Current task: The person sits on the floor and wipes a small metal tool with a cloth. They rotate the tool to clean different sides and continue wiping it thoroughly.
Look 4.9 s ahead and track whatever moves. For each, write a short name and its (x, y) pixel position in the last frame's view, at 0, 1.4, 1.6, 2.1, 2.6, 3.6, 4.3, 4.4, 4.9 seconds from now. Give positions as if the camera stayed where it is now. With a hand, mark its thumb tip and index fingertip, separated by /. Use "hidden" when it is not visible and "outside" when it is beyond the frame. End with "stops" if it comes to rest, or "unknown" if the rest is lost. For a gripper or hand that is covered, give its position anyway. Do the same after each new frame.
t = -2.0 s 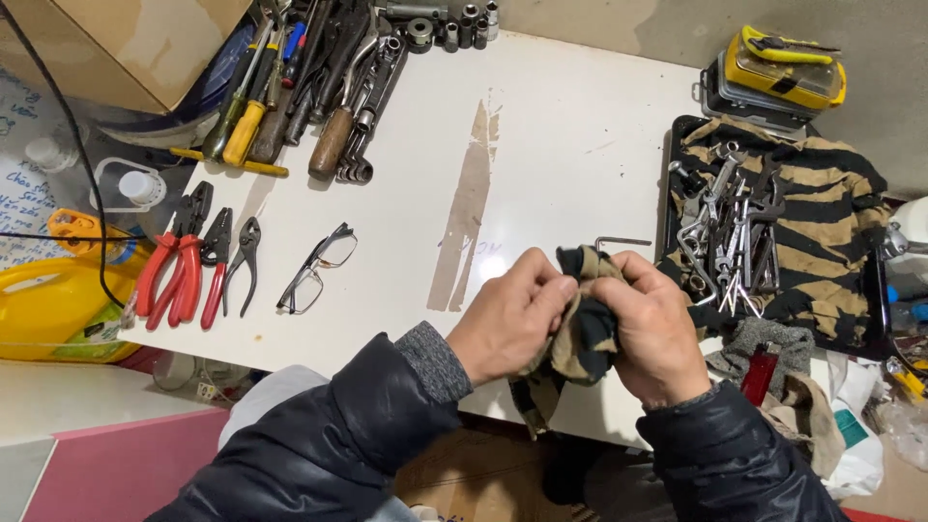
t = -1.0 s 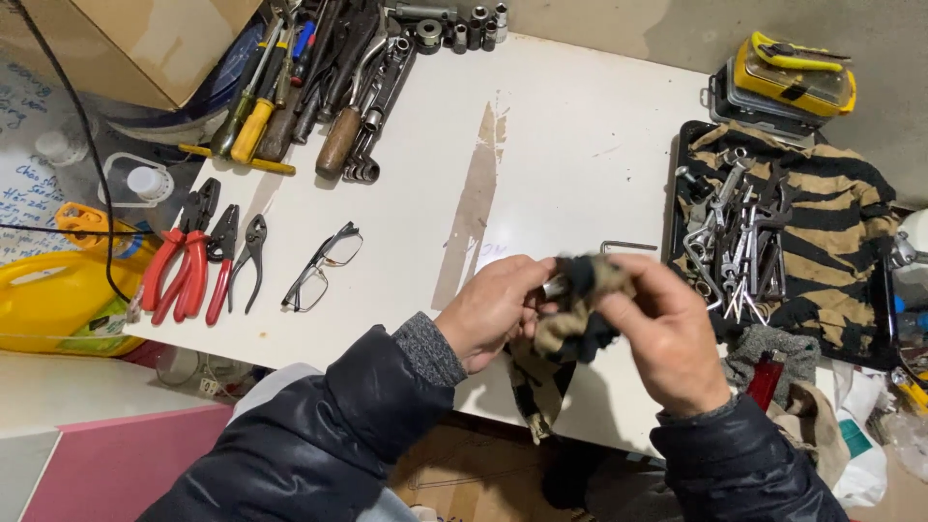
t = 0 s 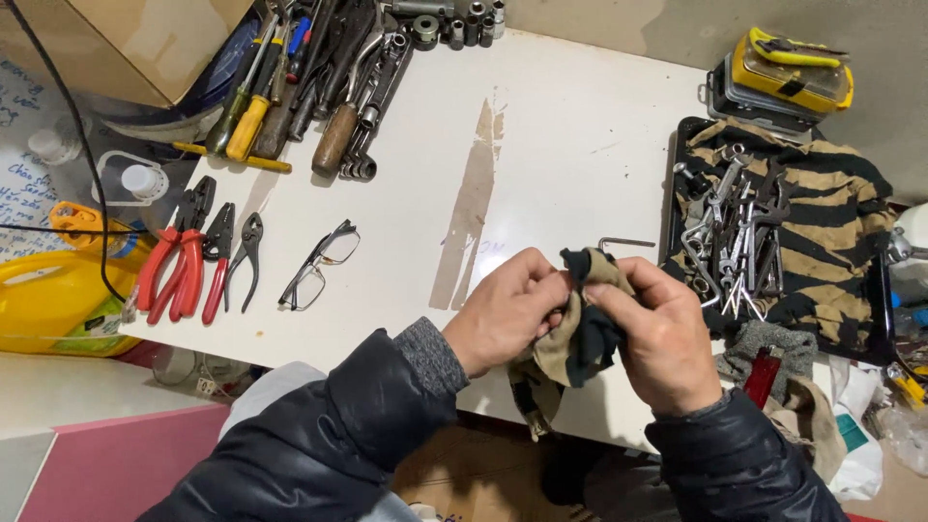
black and tan striped rag: (580, 325) (580, 320) (589, 302) (588, 314) (572, 320) (596, 299) (603, 298) (608, 299) (589, 322)
left hand: (562, 281)/(559, 295) (566, 282)/(563, 291) (553, 267)/(557, 280) (562, 276)/(558, 292) (561, 263)/(565, 287) (558, 263)/(555, 284) (547, 258)/(550, 275) (547, 258)/(552, 277) (566, 275)/(562, 291)
right hand: (589, 288)/(586, 274) (589, 281)/(584, 272) (623, 263)/(619, 246) (600, 271)/(598, 264) (588, 290)/(582, 268) (626, 277)/(621, 235) (644, 266)/(653, 238) (630, 272)/(644, 239) (595, 281)/(589, 256)

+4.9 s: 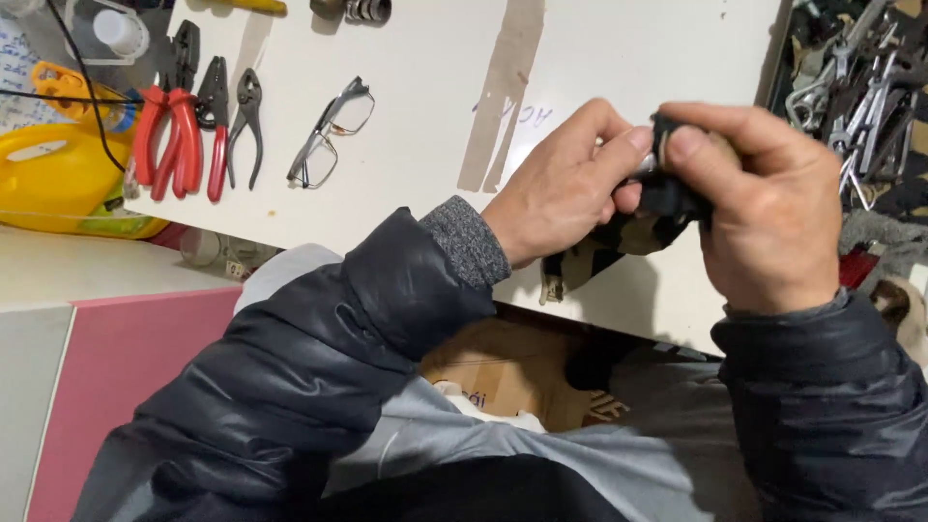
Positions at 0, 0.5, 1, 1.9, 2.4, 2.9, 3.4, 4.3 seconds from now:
black and tan striped rag: (661, 200) (664, 211) (671, 200) (688, 169) (681, 180) (680, 174) (641, 158) (647, 154)
small chrome socket: (648, 162) (645, 166) (643, 170) (649, 159) (657, 167) (652, 168) (643, 156) (625, 134)
left hand: (641, 137)/(630, 162) (653, 149)/(638, 163) (642, 134)/(637, 167) (631, 137)/(645, 168) (650, 138)/(666, 163) (653, 141)/(675, 156) (620, 141)/(647, 143) (614, 123)/(640, 134)
right hand: (678, 146)/(672, 113) (684, 161)/(680, 124) (681, 169)/(681, 122) (709, 126)/(697, 87) (695, 148)/(692, 106) (687, 155)/(691, 111) (653, 169)/(651, 126) (658, 162)/(656, 117)

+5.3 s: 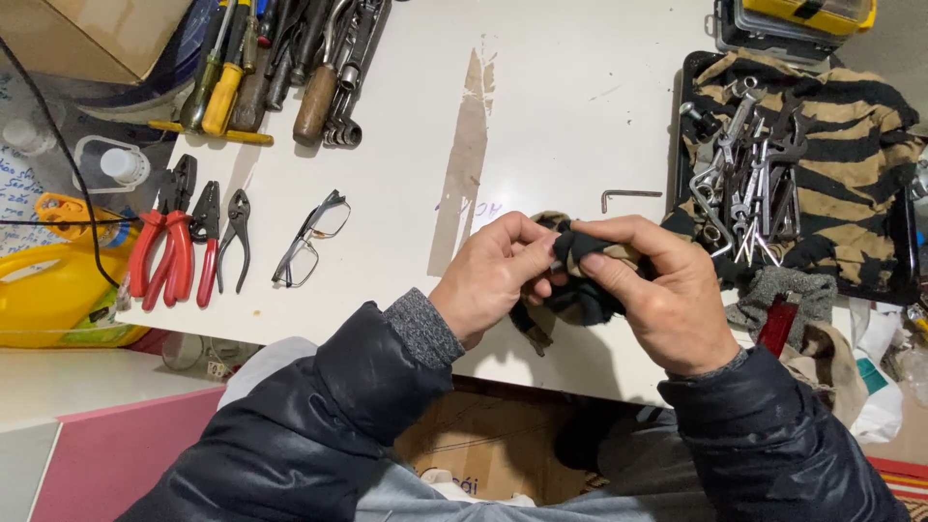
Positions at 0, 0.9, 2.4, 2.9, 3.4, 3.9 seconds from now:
black and tan striped rag: (580, 281) (582, 319) (579, 300) (587, 306) stops
left hand: (554, 246)/(555, 251) (563, 261)/(553, 265) (563, 249)/(586, 258) (566, 251)/(566, 262) stops
right hand: (592, 265)/(579, 233) (589, 276)/(576, 252) (591, 279)/(583, 245) (600, 282)/(586, 247) (602, 298)/(587, 269) (607, 288)/(592, 257)

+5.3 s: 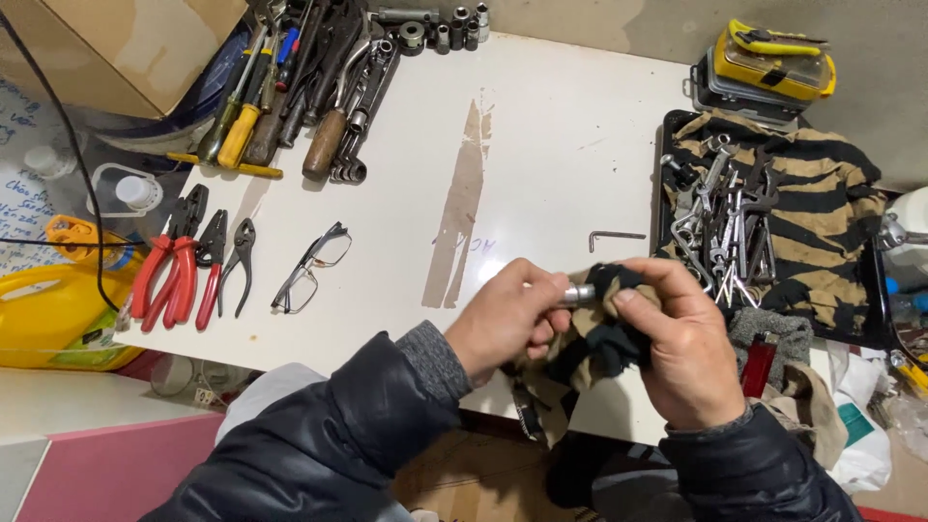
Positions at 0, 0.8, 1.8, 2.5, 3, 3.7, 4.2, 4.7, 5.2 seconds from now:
small chrome socket: (577, 294) hidden (569, 313) (573, 317) (572, 313) stops
left hand: (560, 284)/(556, 297) (581, 292)/(576, 285) (567, 278)/(567, 293) (571, 294)/(572, 296) (566, 291)/(575, 293) (568, 287)/(575, 292) (563, 287)/(572, 294) stops
right hand: (623, 301)/(616, 273) (613, 295)/(600, 268) (594, 293)/(594, 262) (602, 288)/(600, 263) (603, 290)/(596, 265) (600, 283)/(592, 255) (580, 298)/(575, 269) (589, 296)/(587, 270) (588, 299)/(589, 264)

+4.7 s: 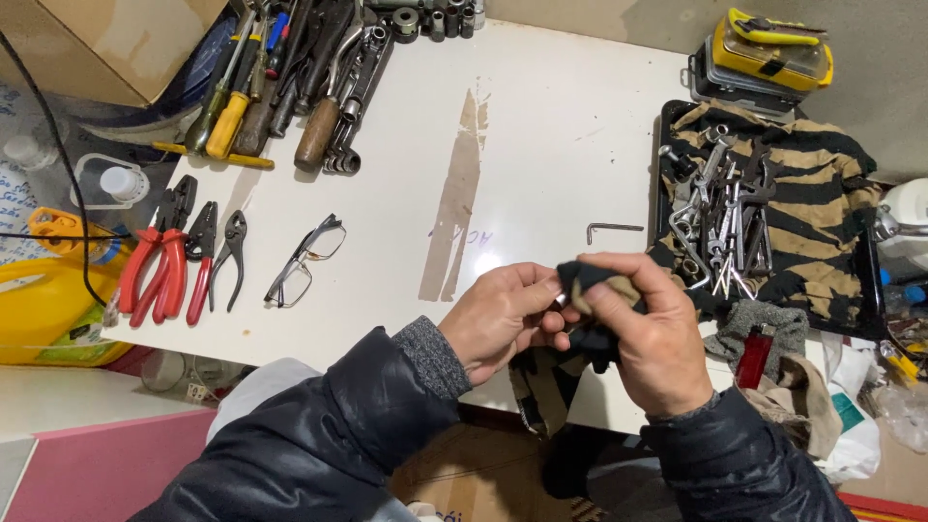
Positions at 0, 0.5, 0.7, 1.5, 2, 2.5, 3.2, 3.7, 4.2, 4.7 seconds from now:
small chrome socket: (561, 299) (563, 300) (569, 306) hidden hidden (559, 301) (567, 288) (573, 279) (579, 295) (577, 288)
left hand: (559, 282)/(568, 290) (562, 281)/(572, 292) (565, 283)/(577, 297) (574, 297)/(569, 291) (568, 294)/(566, 292) (553, 286)/(565, 291) (552, 283)/(557, 285) (554, 277)/(558, 275) (564, 292)/(566, 288) (560, 279)/(563, 288)
right hand: (584, 289)/(582, 262) (584, 292)/(585, 256) (594, 282)/(595, 259) (595, 282)/(600, 256) (589, 291)/(592, 264) (571, 314)/(576, 277) (571, 313)/(569, 279) (597, 274)/(591, 249) (600, 281)/(591, 257) (608, 276)/(603, 250)

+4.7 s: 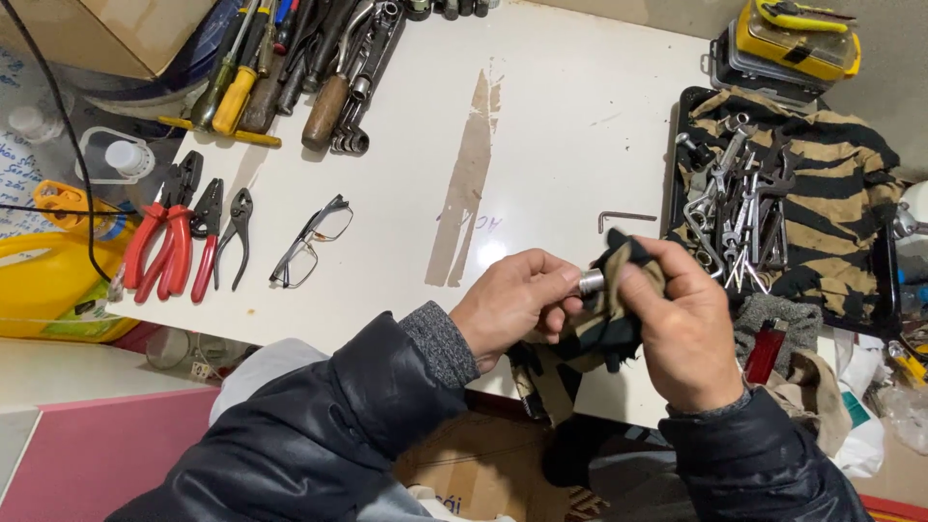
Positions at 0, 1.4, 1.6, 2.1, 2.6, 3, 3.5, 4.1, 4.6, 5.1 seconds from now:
black and tan striped rag: (606, 313) (591, 317) (585, 320) (591, 329) (585, 326) (585, 319) (597, 337) (590, 332) (564, 333) (568, 327)
left hand: (571, 272)/(572, 281) (564, 278)/(565, 281) (559, 280)/(565, 297) (569, 280)/(569, 288) (565, 275)/(563, 281) (563, 277)/(572, 281) (592, 286)/(582, 289) (570, 295)/(559, 298) (536, 283)/(544, 288) (552, 283)/(543, 287)
right hand: (620, 269)/(616, 243) (597, 298)/(591, 269) (595, 304)/(584, 277) (602, 305)/(594, 276) (594, 296)/(589, 258) (596, 303)/(599, 259) (616, 289)/(613, 281) (599, 290)/(588, 285) (575, 309)/(565, 288) (582, 283)/(573, 273)

